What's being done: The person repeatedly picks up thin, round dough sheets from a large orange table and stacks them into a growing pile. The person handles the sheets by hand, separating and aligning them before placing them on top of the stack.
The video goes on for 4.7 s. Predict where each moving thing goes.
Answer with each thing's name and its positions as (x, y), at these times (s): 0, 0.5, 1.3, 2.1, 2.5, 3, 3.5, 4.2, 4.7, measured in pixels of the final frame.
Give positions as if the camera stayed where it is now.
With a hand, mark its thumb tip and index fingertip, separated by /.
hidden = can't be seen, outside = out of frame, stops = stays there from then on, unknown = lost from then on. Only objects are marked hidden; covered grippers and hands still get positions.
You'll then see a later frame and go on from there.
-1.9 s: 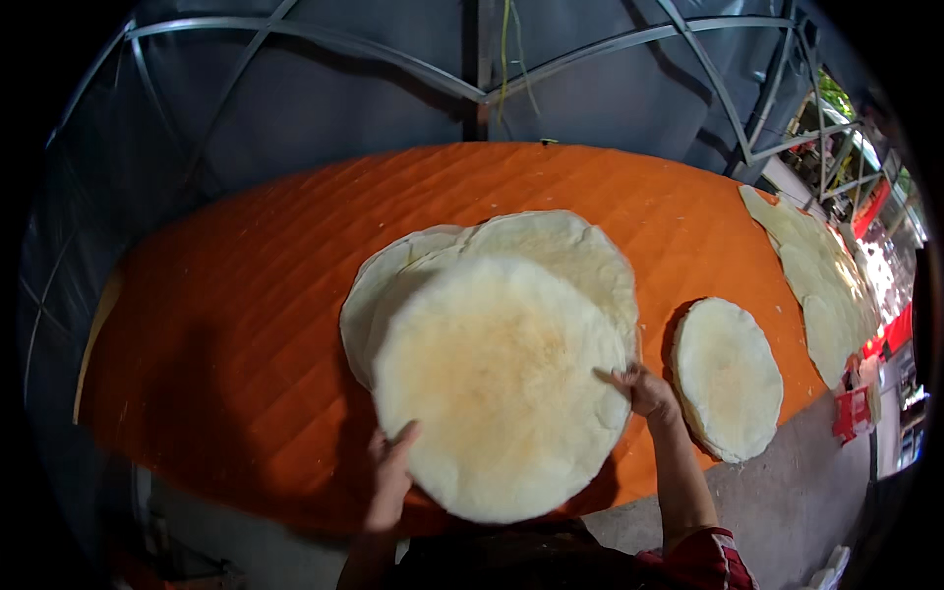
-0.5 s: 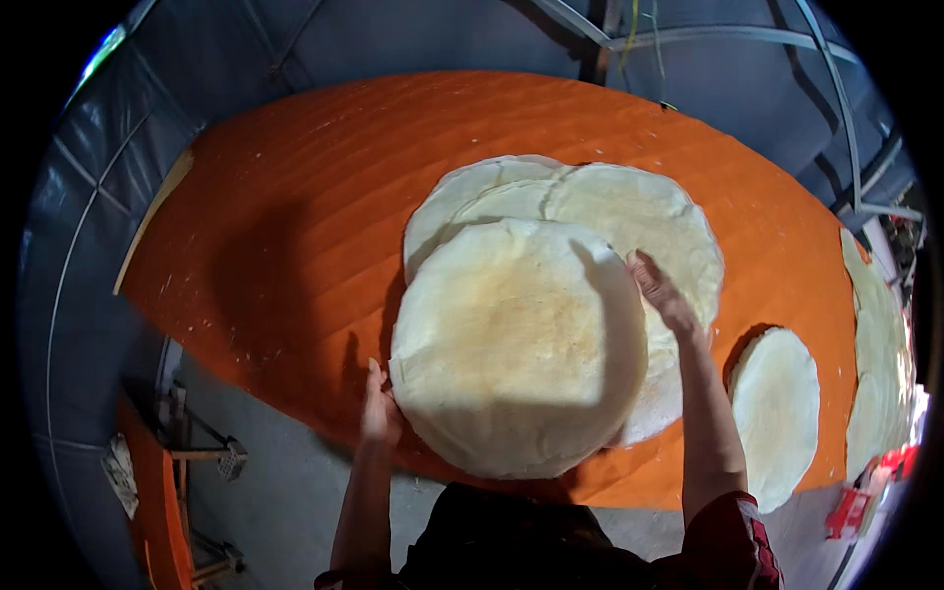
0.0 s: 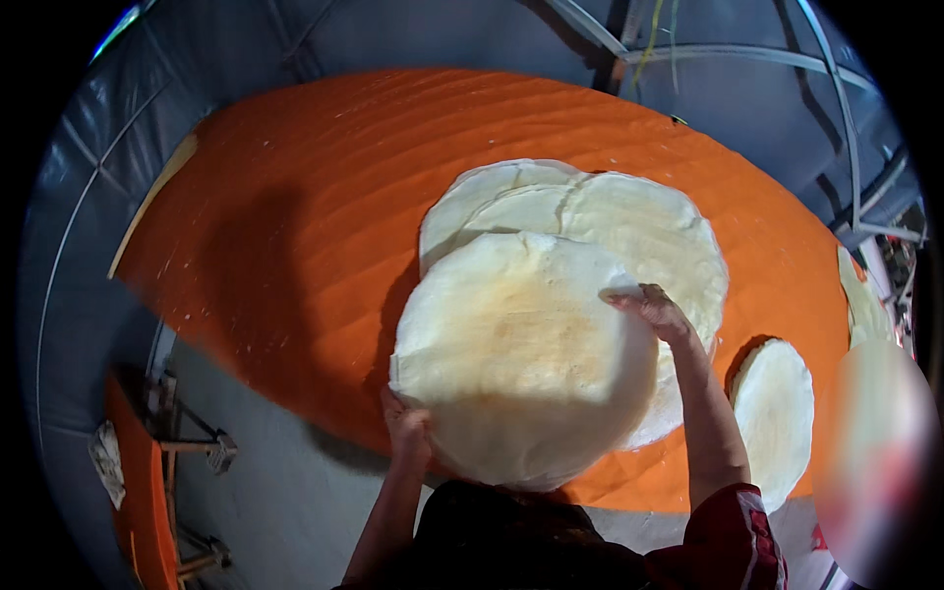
stack of round dough sheets: (522, 358) (527, 351) (552, 352) (783, 440) (776, 434) (778, 424) stops
stack of browned round dough sheets: (649, 243) (649, 243) (649, 243) (649, 243) (649, 243) (649, 243) (640, 260) (591, 290) (623, 232)
left hand: (428, 406)/(409, 374) (413, 378)/(406, 372) (419, 385)/(419, 367) (742, 406)/(741, 378) (721, 405)/(718, 369) (613, 382)/(608, 362) (500, 398)/(493, 382) (537, 336)/(532, 322) (488, 329)/(500, 326)
right hand: (621, 301)/(626, 293) (635, 321)/(640, 310) (626, 324)/(631, 307) (810, 445)/(810, 442) (797, 461)/(803, 452) (812, 426)/(816, 415) (654, 343)/(651, 314) (586, 353)/(589, 350) (612, 338)/(593, 294)

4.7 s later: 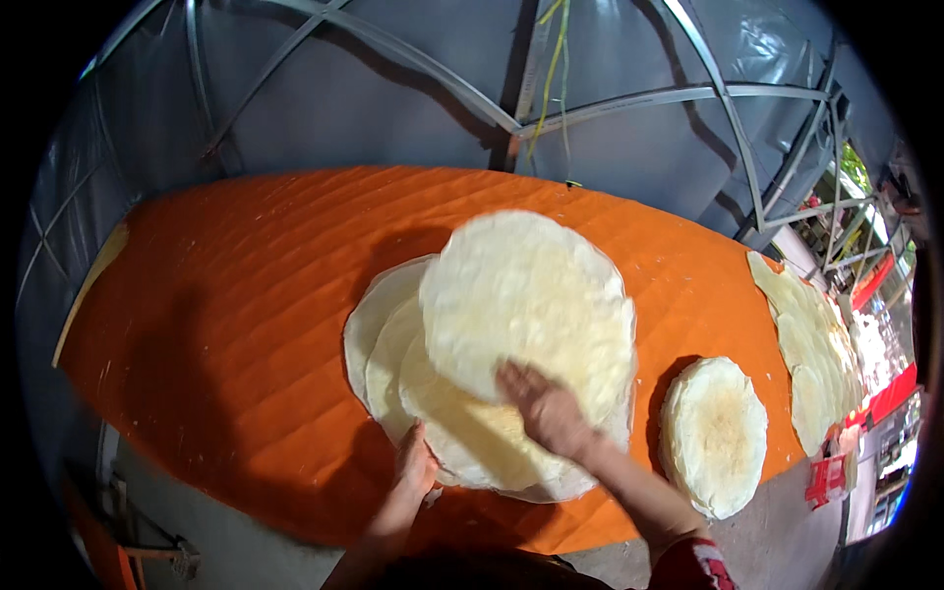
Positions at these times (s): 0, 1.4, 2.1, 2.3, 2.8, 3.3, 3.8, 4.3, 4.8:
stack of browned round dough sheets: (524, 313) (481, 285) (471, 367) (551, 246) (466, 303) (447, 311) (438, 332) (534, 205) (533, 325)
left hand: (418, 420)/(429, 415) (394, 423)/(381, 413) (387, 388)/(409, 386) (417, 397)/(422, 395) (356, 372)/(359, 377) (345, 368)/(349, 371) (346, 334)/(370, 334) (442, 378)/(437, 373) (474, 379)/(480, 353)
right hand: (529, 409)/(504, 375) (534, 316)/(524, 307) (508, 380)/(501, 372) (593, 245)/(588, 246) (486, 348)/(469, 336) (468, 317)/(459, 307) (404, 409)/(418, 374) (618, 255)/(602, 241) (535, 385)/(537, 364)

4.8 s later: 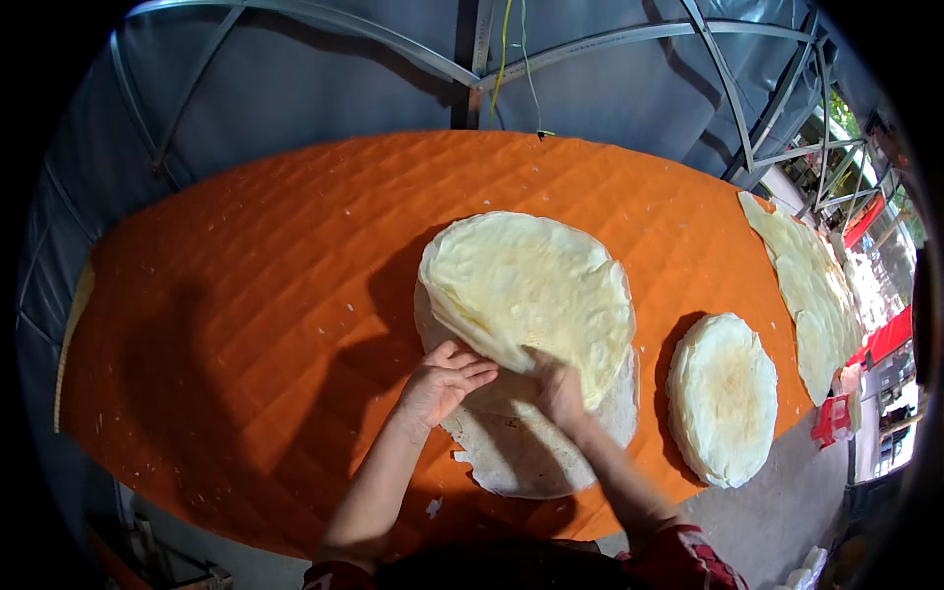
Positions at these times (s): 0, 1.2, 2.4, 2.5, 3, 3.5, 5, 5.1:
stack of browned round dough sheets: (524, 302) (552, 227) (601, 325) (588, 352) (548, 415) (557, 429) (742, 397) (734, 405)
left hand: (462, 376)/(466, 342) (417, 351)/(424, 366) (470, 438)/(483, 410) (450, 442)/(457, 411) (469, 438)/(444, 412) (417, 428)/(427, 416) (689, 412)/(681, 384) (689, 420)/(682, 394)
right hand: (532, 372)/(533, 349) (653, 302)/(634, 288) (719, 364)/(712, 352) (735, 382)/(719, 357) (642, 415)/(641, 404) (669, 416)/(656, 402) (777, 399)/(779, 380) (768, 404)/(769, 387)

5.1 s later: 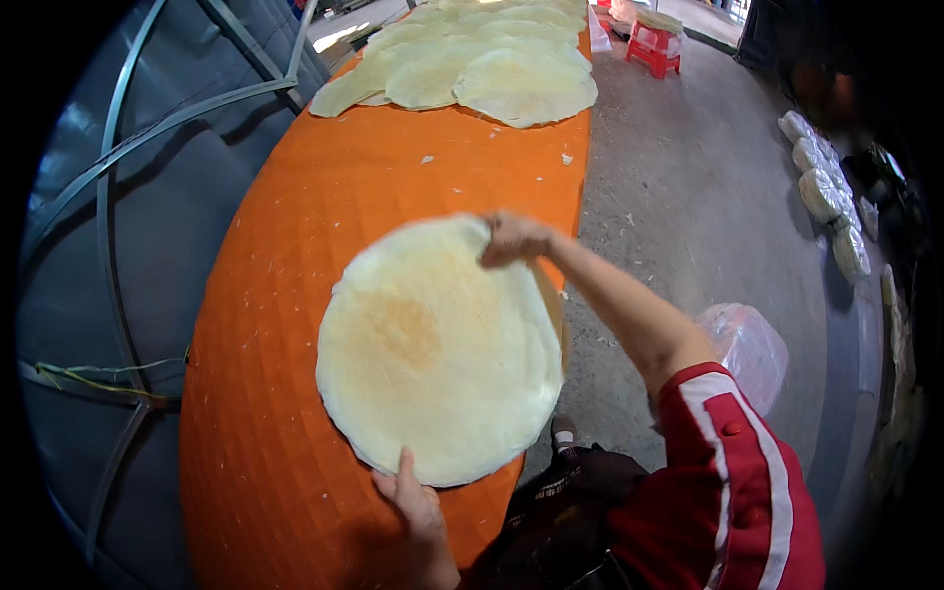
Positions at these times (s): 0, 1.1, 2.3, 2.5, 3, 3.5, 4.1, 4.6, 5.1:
stack of browned round dough sheets: (438, 351) (438, 345) (789, 342) (771, 351) (770, 348) (770, 348) (770, 348) hidden hidden
left hand: (404, 453)/(378, 441) (373, 449)/(382, 427) (749, 319)/(735, 303) (744, 323)/(735, 311) (728, 320)/(710, 300) (867, 279)/(852, 297) (788, 108)/(796, 124) (560, 74)/(551, 78) (533, 144)/(526, 145)
right hand: (485, 264)/(466, 243) (471, 270)/(472, 265) (805, 387)/(803, 381) (779, 404)/(777, 403) (778, 423)/(775, 431) (791, 417)/(791, 420) (731, 296)/(733, 297) (643, 133)/(637, 123) (574, 100)/(557, 94)

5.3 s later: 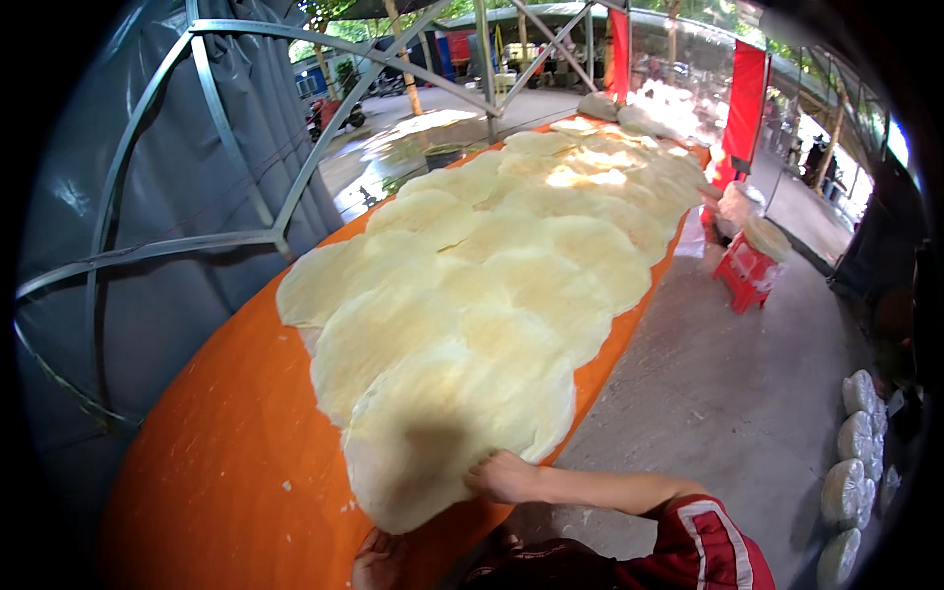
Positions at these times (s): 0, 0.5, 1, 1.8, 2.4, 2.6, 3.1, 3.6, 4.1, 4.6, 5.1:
bunch of thin pale dough sheets: (440, 435) (356, 276) (338, 304) (352, 267) (434, 399) (460, 404) (416, 341) (402, 351) (485, 378) (481, 407) (428, 459)
thin round dough sheet: hidden hidden hidden hidden hidden hidden hidden hidden (470, 204) (563, 191) (539, 191)
thin round dough sheet: (347, 277) (347, 277) (347, 277) (347, 277) (347, 277) (347, 277) (347, 277) (347, 277) (347, 277) (347, 277) (347, 257)
left hand: (383, 551)/(385, 527) (370, 479)/(366, 468) (369, 428)/(367, 419) (367, 413)/(374, 412) (359, 488)/(352, 474) (368, 508)/(363, 495) (379, 490)/(381, 489) (429, 445)/(422, 437) (428, 447)/(418, 440) (447, 480)/(440, 480) (462, 550)/(459, 547)
right hand: (487, 491)/(474, 481) (421, 254)/(412, 252) (406, 307)/(393, 293) (392, 238)/(388, 236) (508, 456)/(485, 438) (536, 457)/(511, 445) (440, 302)/(443, 303) (456, 402)/(436, 390) (470, 229)/(455, 229) (544, 257)/(533, 255) (389, 270)/(394, 276)

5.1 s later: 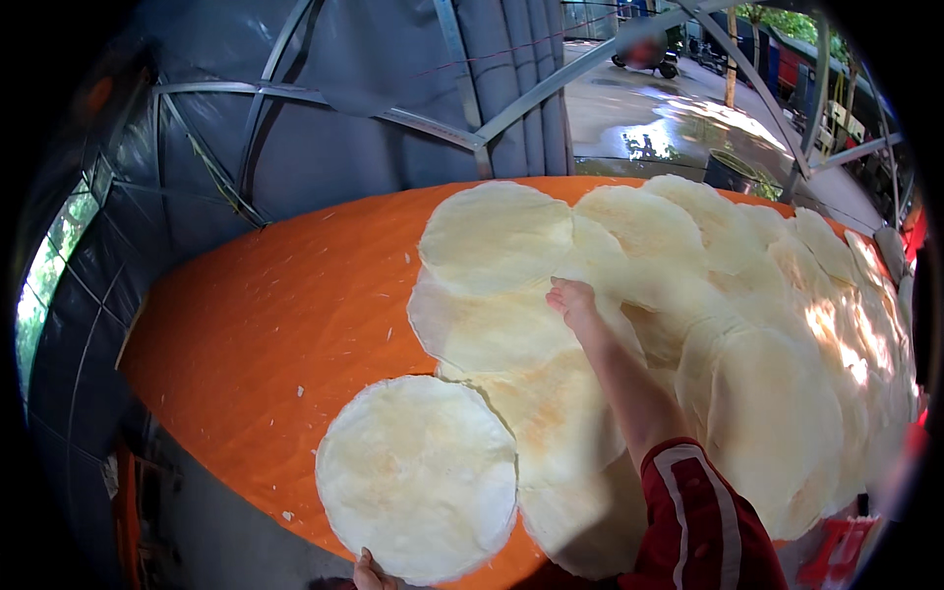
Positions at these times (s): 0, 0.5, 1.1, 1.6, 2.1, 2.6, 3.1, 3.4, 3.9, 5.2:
bunch of thin pale dough sheets: (416, 476) (427, 463) (412, 453) (420, 474) (414, 470) (427, 472) (477, 451) (800, 241) (547, 388) (616, 474)
thin round dough sheet: (497, 239) (618, 208) (789, 354) stops
thin round dough sheet: (487, 324) (487, 324) (487, 324) (495, 300) (615, 251) (696, 278) stops
left hand: (357, 551)/(366, 543) (364, 559)/(372, 552) (376, 553)/(377, 549) (374, 551)/(377, 546) (356, 552)/(364, 545) (369, 582)/(369, 570) outside/(410, 584) (451, 536)/(430, 513) (444, 501)/(411, 482) (440, 499)/(408, 481)
right hand: (552, 277)/(554, 286) (672, 230)/(676, 236) (608, 308)/(638, 289) (601, 294)/(611, 300) (695, 202)/(700, 194) (625, 420)/(631, 400) (504, 426)/(491, 402) (825, 299)/(820, 290) (601, 412)/(635, 371) (621, 543)/(624, 507)

